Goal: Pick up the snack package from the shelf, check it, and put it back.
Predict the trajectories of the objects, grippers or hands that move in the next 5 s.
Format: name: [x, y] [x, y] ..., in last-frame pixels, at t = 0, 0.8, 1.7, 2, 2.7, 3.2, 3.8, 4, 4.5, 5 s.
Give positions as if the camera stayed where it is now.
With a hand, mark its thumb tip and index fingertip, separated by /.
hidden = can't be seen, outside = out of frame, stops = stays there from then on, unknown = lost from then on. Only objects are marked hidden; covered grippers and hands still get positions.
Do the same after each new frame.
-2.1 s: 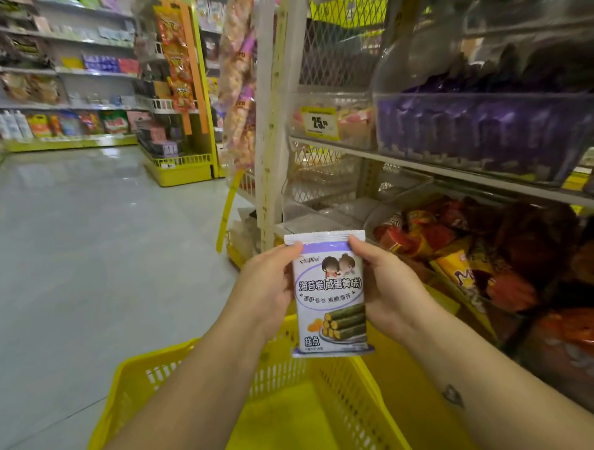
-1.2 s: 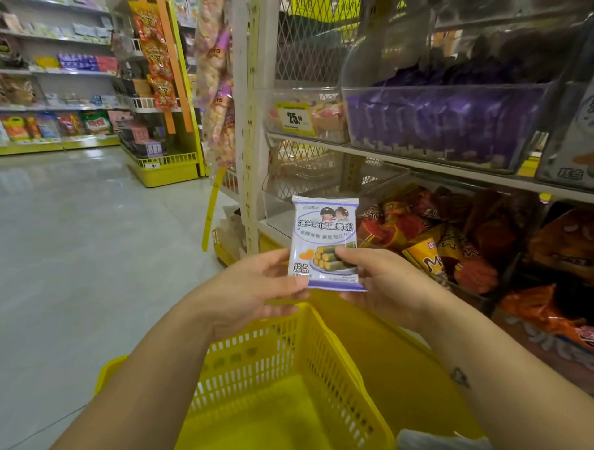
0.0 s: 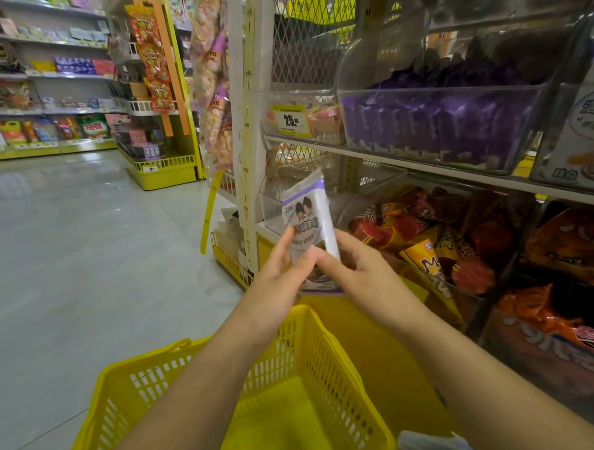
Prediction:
white and purple seaweed roll snack pack: [311, 230] [309, 252] [298, 235] [324, 252] [326, 278] [327, 274] [322, 256] [343, 273] [558, 177] hidden
left hand: [313, 249]/[297, 215] [300, 266]/[292, 222] [290, 257]/[273, 213] [307, 268]/[301, 228] [305, 264]/[291, 226] [315, 287]/[298, 226] [346, 270]/[336, 223] [340, 271]/[352, 246] outside outside
right hand: [311, 252]/[302, 231] [320, 252]/[313, 205] [338, 279]/[321, 240] [345, 241]/[330, 233] [306, 270]/[322, 258] [316, 260]/[329, 253] [338, 236]/[324, 236] [362, 238]/[354, 228] outside/[576, 134] unknown

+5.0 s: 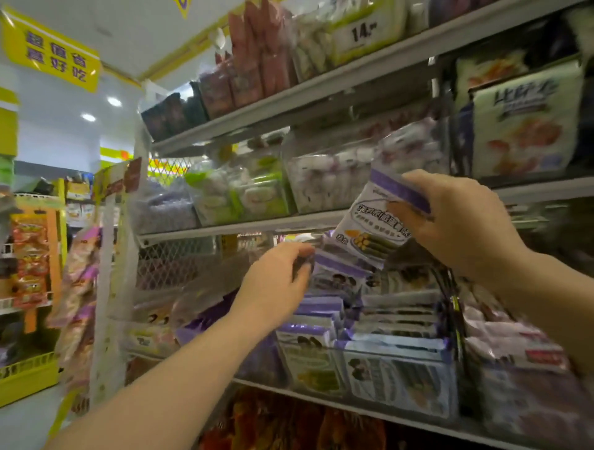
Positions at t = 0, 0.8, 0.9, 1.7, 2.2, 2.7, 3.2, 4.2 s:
white and purple seaweed roll snack pack: [379, 219] [351, 238] [350, 236] [335, 252] [343, 263] [333, 268] [326, 271] [299, 301]
white and purple seaweed roll snack pack: [336, 277] hidden hidden hidden [301, 256] [219, 278] [183, 321] outside
left hand: [307, 263]/[314, 244] [321, 282]/[324, 264] [322, 283]/[322, 260] [319, 281]/[320, 284] [269, 241]/[278, 231] [172, 251]/[182, 241] [132, 291]/[147, 277] [121, 447]/outside
right hand: [389, 204]/[401, 202] [357, 225]/[348, 207] [356, 225]/[348, 210] [344, 252]/[344, 241] [347, 272]/[347, 258] [348, 273]/[352, 251] [338, 273]/[334, 255] [155, 439]/outside

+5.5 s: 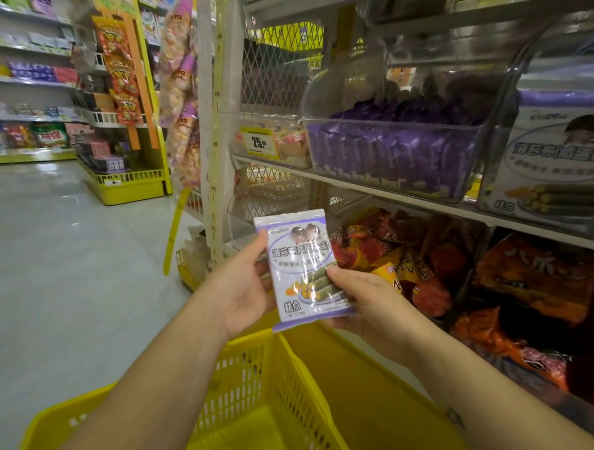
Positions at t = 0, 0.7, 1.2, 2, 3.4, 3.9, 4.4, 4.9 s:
white and purple seaweed roll snack pack: [302, 269] [310, 258] [302, 258] [292, 257] [299, 260] [301, 266] [308, 266] [294, 255]
left hand: [273, 232]/[295, 241] [304, 258]/[306, 243] [289, 247]/[310, 233] [281, 251]/[286, 234] [295, 259]/[270, 205] [286, 253]/[287, 211] [302, 293]/[281, 219] [305, 261]/[306, 233]
right hand: [324, 268]/[305, 284] [321, 266]/[316, 268] [315, 280]/[315, 238] [317, 276]/[310, 239] [301, 294]/[302, 245] [304, 295]/[296, 243] [309, 289]/[308, 244] [315, 278]/[293, 258]

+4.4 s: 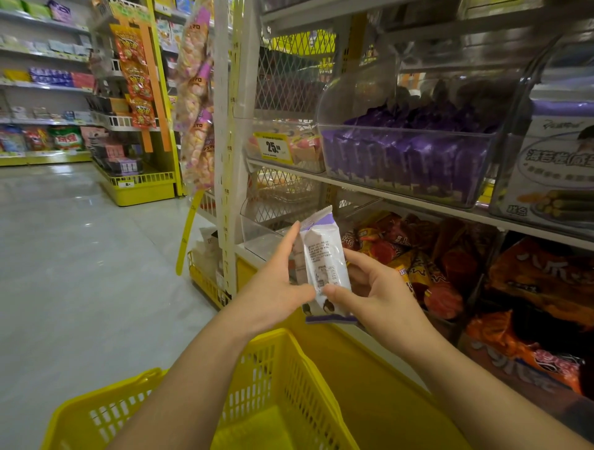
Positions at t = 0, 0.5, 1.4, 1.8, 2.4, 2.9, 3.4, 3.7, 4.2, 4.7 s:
white and purple seaweed roll snack pack: [323, 267] [310, 256] outside outside outside outside outside outside outside outside
left hand: [317, 293]/[297, 221] [321, 262]/[321, 235] outside outside [590, 76]/[578, 84] [570, 84]/[568, 71] [567, 46]/[560, 40] unknown
right hand: [325, 289]/[325, 246] [331, 279]/[310, 259] outside outside outside outside outside outside outside outside

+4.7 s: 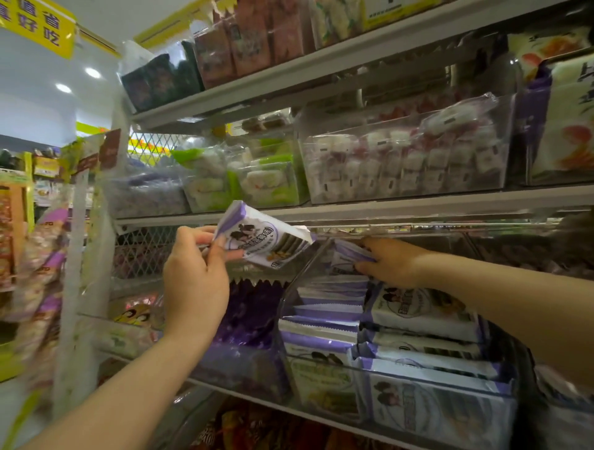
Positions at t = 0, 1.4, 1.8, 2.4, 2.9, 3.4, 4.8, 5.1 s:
white and purple seaweed roll snack pack: [265, 238] outside outside outside outside outside outside outside
left hand: [217, 234]/[215, 242] outside outside outside outside outside outside outside
right hand: [351, 262]/[346, 246] outside outside outside outside outside outside outside

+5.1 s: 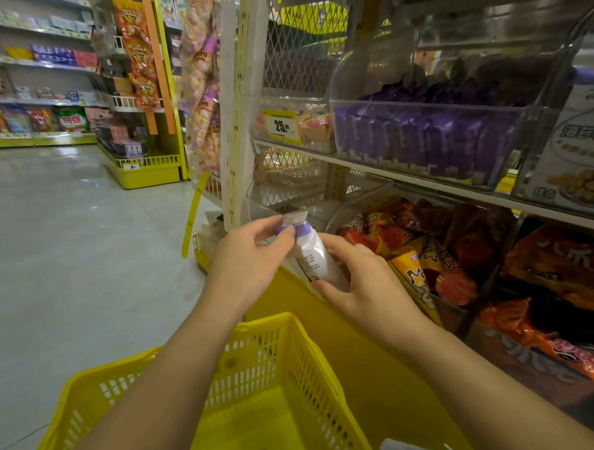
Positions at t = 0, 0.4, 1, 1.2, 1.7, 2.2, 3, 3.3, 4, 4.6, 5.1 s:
white and purple seaweed roll snack pack: [313, 254] [313, 256] [319, 269] [322, 270] [322, 268] [314, 263] [389, 272] outside outside outside outside
left hand: [298, 226]/[288, 212] [285, 229]/[280, 203] [305, 269]/[281, 214] [313, 283]/[286, 222] [327, 307]/[300, 231] [319, 254]/[323, 236] [407, 234]/[415, 222] outside outside outside outside
right hand: [312, 283]/[299, 233] [314, 284]/[296, 235] [314, 270]/[308, 230] [318, 266]/[313, 232] [317, 264]/[316, 231] [315, 280]/[299, 236] [430, 250]/[402, 233] outside outside outside outside

